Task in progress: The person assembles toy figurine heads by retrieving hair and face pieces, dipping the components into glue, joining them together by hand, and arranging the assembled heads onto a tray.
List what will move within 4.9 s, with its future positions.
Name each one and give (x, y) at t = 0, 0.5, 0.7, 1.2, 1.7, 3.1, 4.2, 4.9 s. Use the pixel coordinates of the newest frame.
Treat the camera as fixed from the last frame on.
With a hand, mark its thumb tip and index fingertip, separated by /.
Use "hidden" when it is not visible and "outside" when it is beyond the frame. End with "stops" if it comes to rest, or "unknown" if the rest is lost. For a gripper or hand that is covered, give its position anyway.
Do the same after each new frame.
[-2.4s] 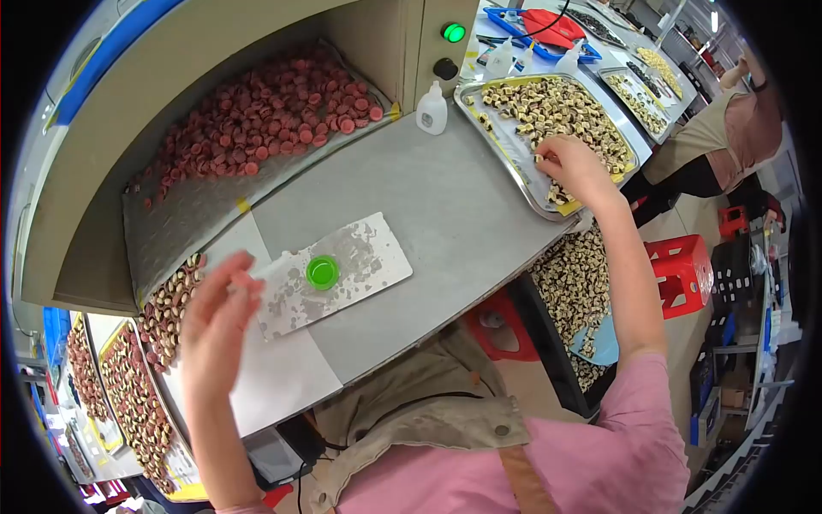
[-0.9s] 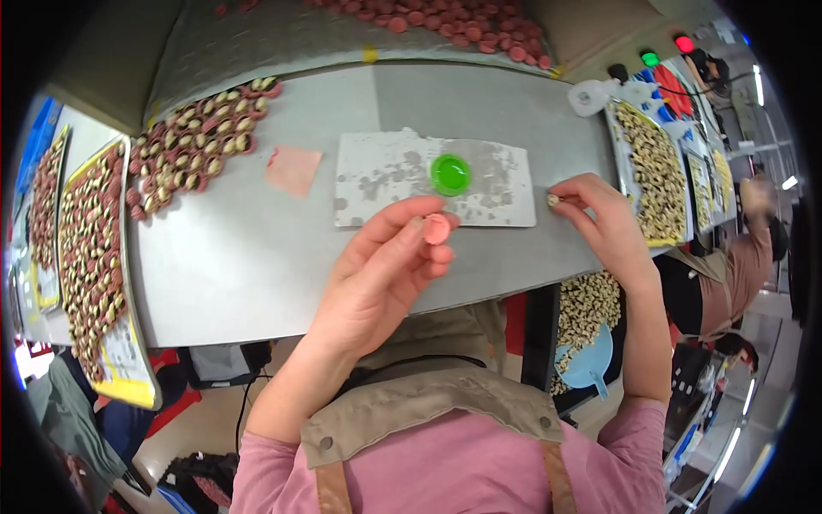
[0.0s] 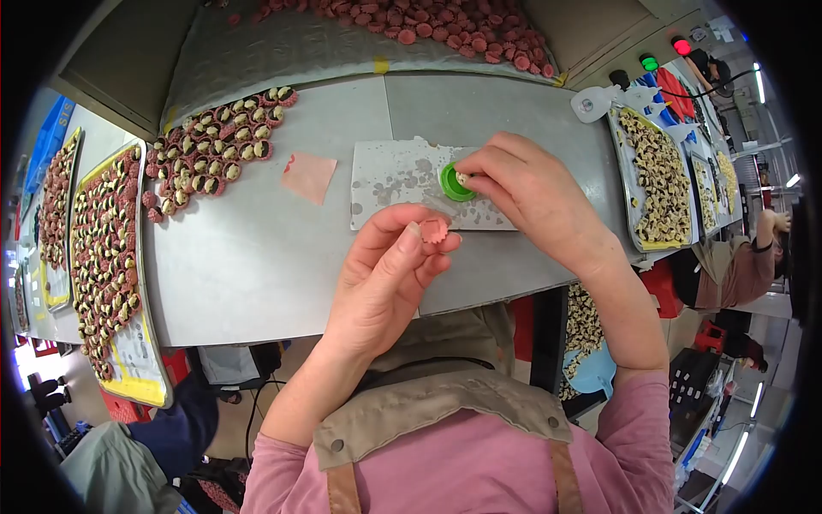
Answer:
pink hair piece: (433, 231) (433, 226) (434, 228) (437, 229) (485, 255) (481, 272) (463, 277) (135, 337)
cream and brown face piece: (462, 177) (474, 194) (453, 229) (447, 231) (488, 264) (475, 271) (470, 282) (135, 332)
left hand: (408, 232)/(418, 195) (405, 229)/(424, 200) (409, 228)/(426, 204) (424, 243)/(427, 212) (467, 282)/(457, 206) (471, 261)/(461, 222) (475, 293)/(456, 226) (139, 335)/(130, 326)
right hand: (479, 186)/(477, 173) (487, 203)/(482, 183) (468, 241)/(461, 214) (455, 244)/(461, 219) (469, 285)/(474, 242) (486, 279)/(489, 255) (475, 290)/(471, 262) (481, 280)/(477, 238)

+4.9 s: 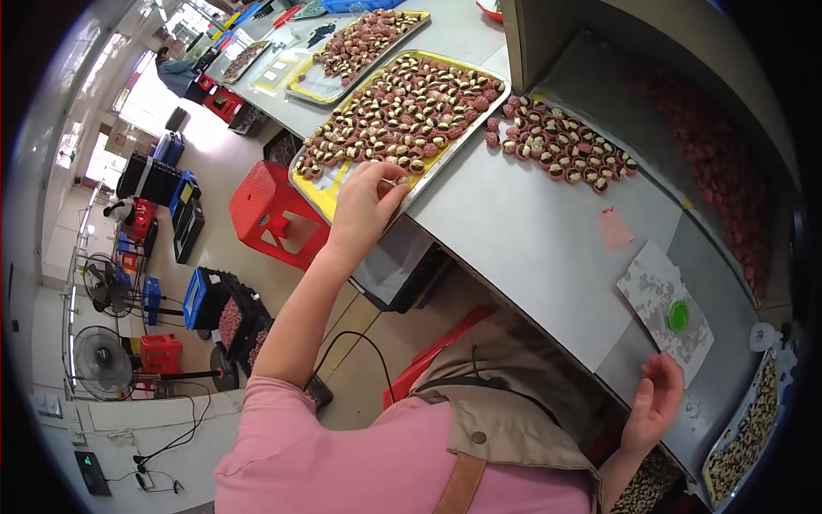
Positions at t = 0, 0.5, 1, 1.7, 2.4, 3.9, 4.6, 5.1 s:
pink hair piece: hidden hidden hidden (684, 157) (670, 346) (658, 330) stops
cream and brown face piece: hidden hidden hidden (756, 416) (711, 372) (685, 317) (690, 325) (663, 332)
left hand: (403, 186)/(401, 174) (503, 190)/(506, 159) (674, 167)/(678, 155) (682, 169)/(688, 159) (668, 338)/(679, 326) (653, 321)/(666, 314) stops
right hand: (645, 382)/(661, 358) (647, 380)/(655, 356) (660, 401)/(666, 390) (755, 422)/(759, 416) (713, 382)/(717, 372) (688, 330)/(694, 322) (691, 336)/(695, 320) (665, 344)/(678, 327)

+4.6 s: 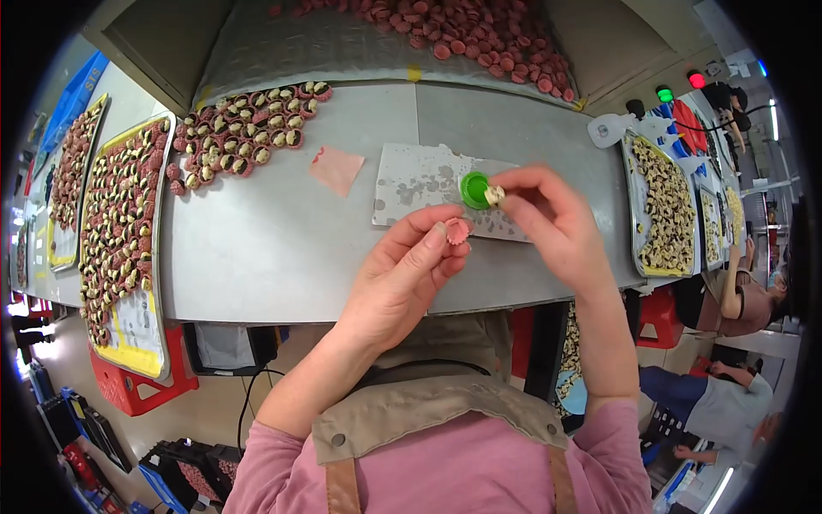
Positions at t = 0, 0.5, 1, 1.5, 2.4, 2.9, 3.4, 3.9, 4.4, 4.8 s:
pink hair piece: (456, 231) (450, 232) (458, 232) (481, 257) (512, 282) (510, 276) (510, 281) (215, 328) (105, 335) hidden
cream and brown face piece: (495, 195) (459, 235) (469, 233) (489, 261) (513, 284) (503, 274) (506, 279) (215, 327) (106, 335) hidden
left hand: (434, 228)/(453, 206) (431, 228)/(453, 209) (447, 249)/(447, 219) (472, 263)/(454, 199) (520, 283)/(508, 243) (505, 265)/(501, 238) (509, 279)/(505, 242) (345, 298)/(364, 264) (110, 334)/(104, 340) (122, 216)/(107, 195)
right hand: (506, 205)/(497, 186) (472, 245)/(469, 221) (473, 249)/(479, 221) (472, 279)/(479, 235) (508, 310)/(517, 272) (521, 285)/(513, 263) (517, 289)/(511, 268) (508, 285)/(499, 252) (495, 297)/(487, 276) (497, 302)/(491, 282)

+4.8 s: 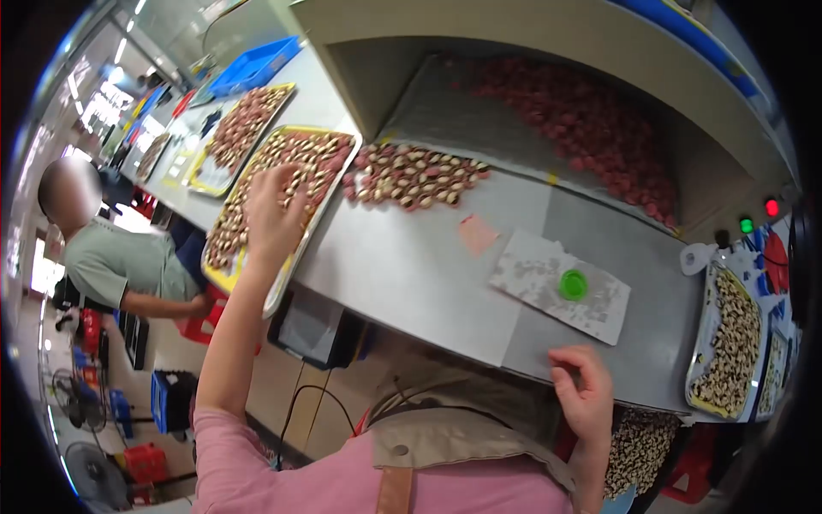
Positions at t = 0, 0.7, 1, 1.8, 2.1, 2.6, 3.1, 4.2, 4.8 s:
pink hair piece: hidden hidden hidden hidden hidden hidden (552, 318) (536, 305) (535, 303)
cream and brown face piece: hidden hidden hidden hidden hidden (717, 307) (644, 334) (573, 279) (570, 285)
left hand: (302, 189)/(295, 168) (551, 83)/(532, 75) (539, 76)/(526, 62) (552, 90)/(550, 85) (532, 84)/(532, 70) (508, 175)/(517, 165) (543, 317)/(557, 297) (523, 302)/(540, 282) (523, 295)/(538, 276)
right hand: (555, 373)/(557, 355) (558, 360)/(558, 348) (561, 361)/(560, 349) (587, 368)/(584, 354) (723, 336)/(724, 326) (716, 318)/(719, 304) (653, 338)/(650, 328) (583, 289)/(585, 278) (585, 297)/(580, 283)

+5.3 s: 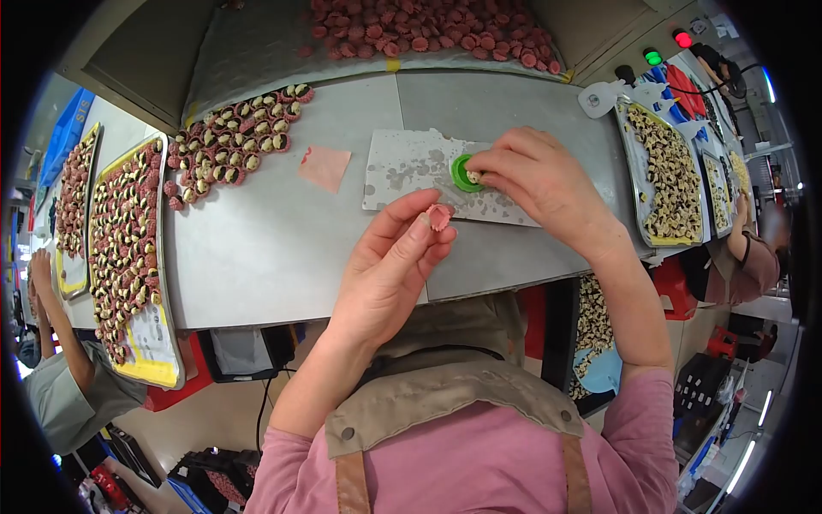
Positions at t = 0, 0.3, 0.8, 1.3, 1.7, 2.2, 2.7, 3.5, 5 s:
pink hair piece: (438, 217) (444, 220) (439, 222) (448, 224) (460, 230) (471, 227) (444, 221) (437, 217) hidden
cream and brown face piece: (474, 176) (490, 194) (450, 225) (458, 222) (466, 232) (478, 230) (479, 191) (464, 203) (481, 269)
left hand: (419, 222)/(433, 193) (423, 221)/(439, 198) (423, 224)/(441, 202) (438, 242)/(435, 213) (445, 239)/(448, 211) (456, 235)/(458, 212) (421, 220)/(436, 201) (416, 217)/(433, 199) (506, 260)/(491, 231)
right hand: (495, 180)/(482, 168) (499, 203)/(485, 184) (463, 234)/(456, 209) (463, 241)/(465, 213) (473, 242)/(476, 228) (490, 242)/(495, 226) (490, 203)/(486, 189) (483, 211)/(475, 189) (468, 295)/(475, 259)

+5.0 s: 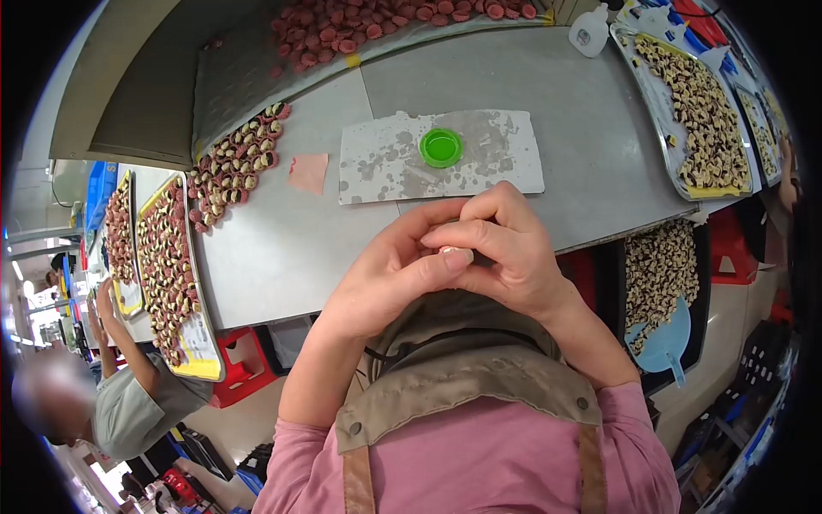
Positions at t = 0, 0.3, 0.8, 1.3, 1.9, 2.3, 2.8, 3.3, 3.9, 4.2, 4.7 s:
pink hair piece: hidden (445, 237) (448, 241) (447, 246) (445, 254) (442, 251) (421, 247) (273, 289) (187, 315) (193, 334) hidden
cream and brown face piece: (448, 251) (435, 236) (441, 239) (443, 244) (446, 251) (439, 249) (420, 243) (414, 245) (186, 312) (191, 333) hidden
left hand: (460, 239)/(467, 206) (420, 219)/(441, 189) (432, 231)/(441, 194) (424, 245)/(417, 197) (430, 243)/(453, 238) (423, 242)/(442, 240) (407, 237)/(426, 213) (426, 254)/(426, 224) (194, 317)/(184, 311) (198, 335)/(187, 331) (173, 390)/(128, 357)
right hand: (440, 280)/(439, 240) (460, 249)/(454, 216) (458, 249)/(453, 228) (464, 257)/(458, 247) (494, 242)/(492, 236) (482, 257)/(492, 259) (470, 264)/(489, 264) (453, 260)/(471, 259) (455, 242)/(476, 254) (450, 248)/(474, 257) (448, 252)/(465, 260)

